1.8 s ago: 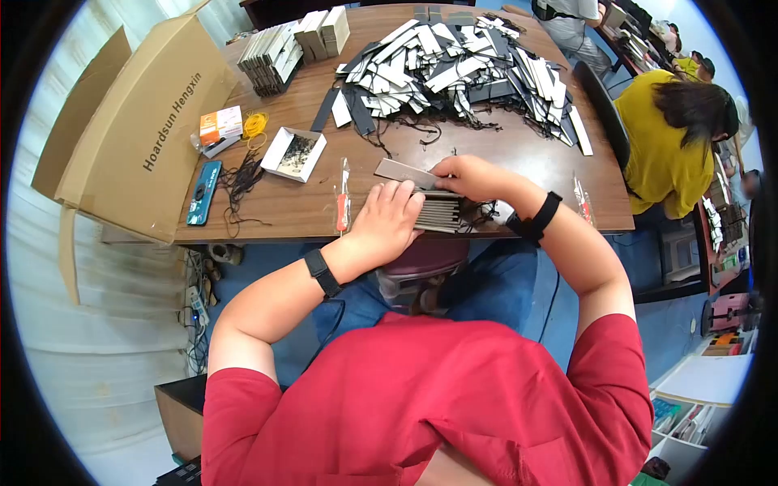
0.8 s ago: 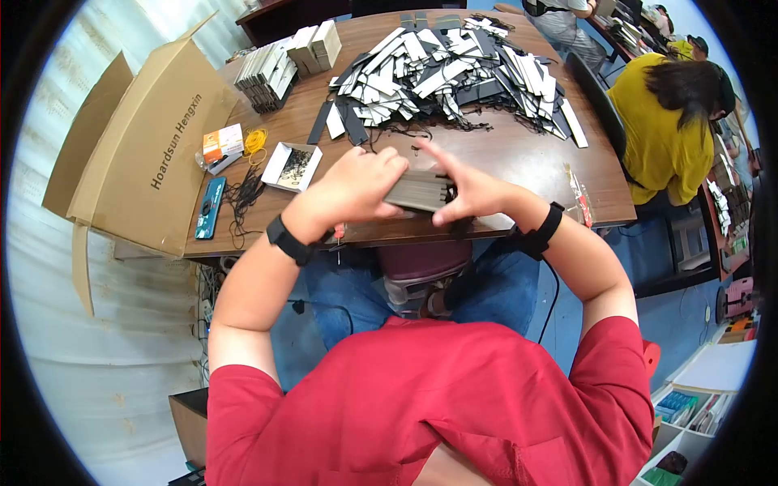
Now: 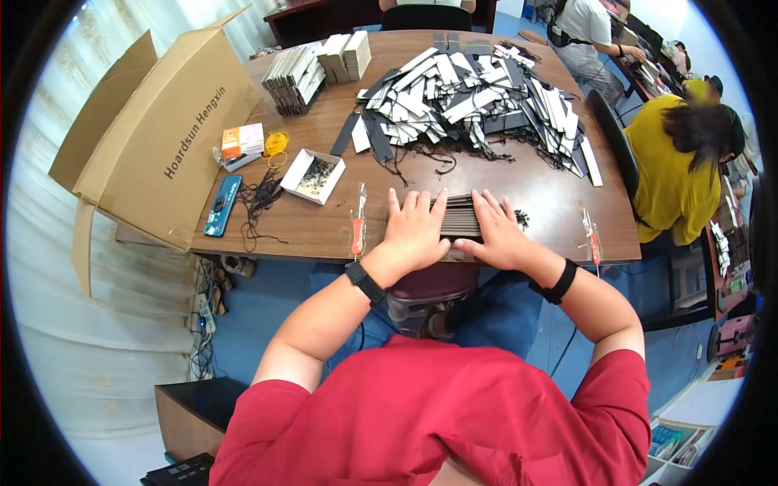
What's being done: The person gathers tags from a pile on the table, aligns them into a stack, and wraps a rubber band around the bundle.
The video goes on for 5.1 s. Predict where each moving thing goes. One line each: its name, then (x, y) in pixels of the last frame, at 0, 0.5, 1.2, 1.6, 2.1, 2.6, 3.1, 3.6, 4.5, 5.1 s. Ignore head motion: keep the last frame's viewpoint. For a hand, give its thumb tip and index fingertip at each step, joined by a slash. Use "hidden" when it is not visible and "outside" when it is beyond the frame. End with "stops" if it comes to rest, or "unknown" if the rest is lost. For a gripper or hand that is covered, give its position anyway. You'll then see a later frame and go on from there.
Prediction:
stack of tags with black strings: (455, 216) (445, 218) (451, 221) (452, 228) (453, 234) stops
white tag with black string: hidden hidden (475, 135) (483, 192) (446, 208) hidden hidden hidden hidden hidden
white tag with black string: hidden hidden hidden hidden hidden hidden hidden (448, 128) (431, 208) hidden
left hand: (442, 240)/(441, 188) (439, 237)/(433, 197) (435, 243)/(433, 203) (436, 247)/(435, 208) (435, 253)/(438, 209) (431, 256)/(445, 209) stops
right hand: (458, 244)/(477, 191) (445, 236)/(440, 202) (485, 161)/(488, 164) (500, 193)/(507, 176) (455, 208)/(435, 201) (444, 80)/(466, 82) (486, 119)/(486, 118) (456, 155)/(470, 147) (441, 206)/(437, 202) (464, 146)/(473, 137)

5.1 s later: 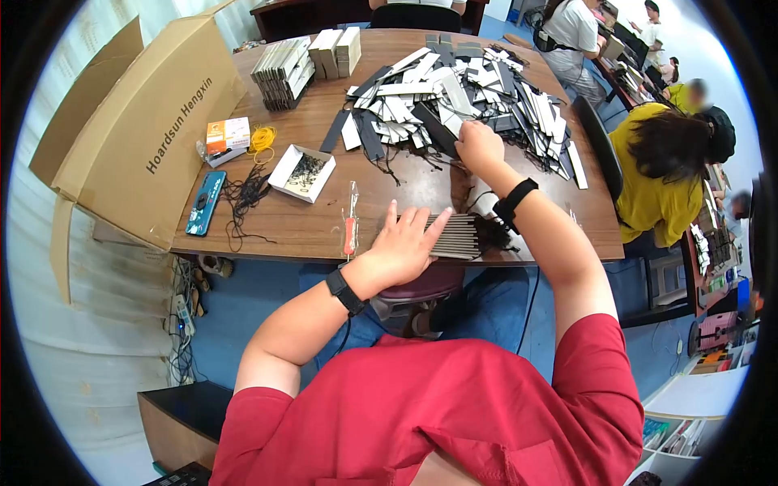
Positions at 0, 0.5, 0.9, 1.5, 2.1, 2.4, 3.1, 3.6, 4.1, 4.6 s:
dark gray tag with black string: (435, 130) (440, 130) (449, 208) hidden hidden hidden hidden hidden hidden hidden
white tag with black string: hidden hidden (465, 159) (436, 183) hidden hidden hidden hidden hidden hidden
white tag with black string: (405, 89) (405, 89) (405, 89) (405, 89) (405, 89) (399, 91) (511, 136) (429, 206) hidden hidden
right hand: (455, 147)/(465, 139) (458, 150)/(465, 149) (472, 206)/(460, 200) (471, 169)/(478, 165) (437, 87)/(445, 76) (432, 89)/(428, 84) (503, 113)/(497, 118) (419, 181)/(405, 191) (462, 194)/(468, 213) (393, 123)/(409, 117)

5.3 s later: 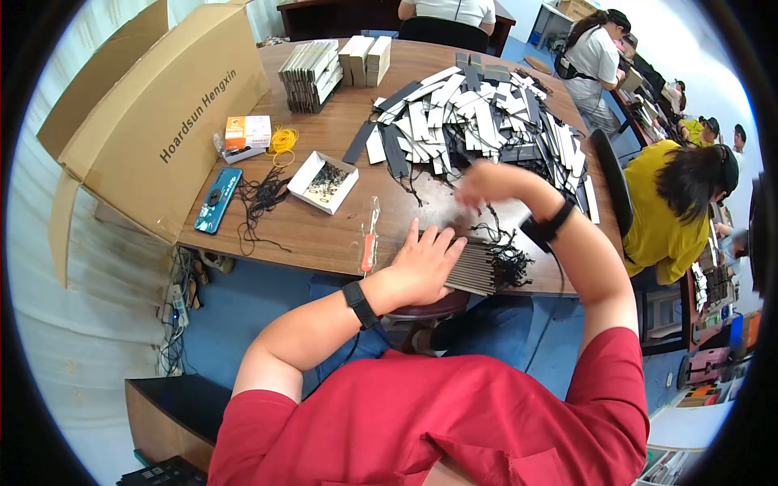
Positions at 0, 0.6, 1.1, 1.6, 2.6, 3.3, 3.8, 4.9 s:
white tag with black string: hidden hidden hidden hidden (435, 164) (433, 162) (444, 231) hidden
right hand: (456, 196)/(465, 204) (462, 141)/(471, 139) (444, 165)/(456, 170) (468, 220)/(474, 212) (473, 189)/(476, 171) (441, 183)/(452, 175) (461, 235)/(466, 232) (515, 168)/(517, 163)

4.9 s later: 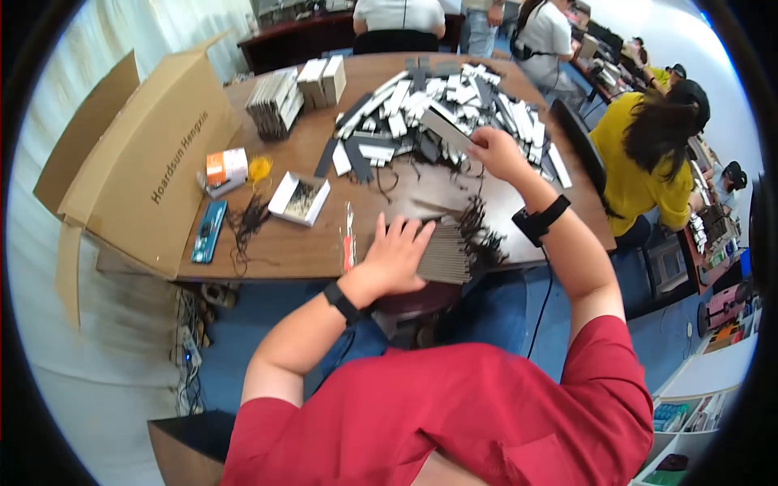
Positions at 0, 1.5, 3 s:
stack of tags with black strings: (441, 252) (432, 228) (428, 228)
left hand: (418, 280)/(429, 223) (422, 261)/(409, 201) (428, 265)/(417, 205)
right hand: (468, 149)/(471, 144) (448, 261)/(445, 199) (424, 228)/(429, 198)

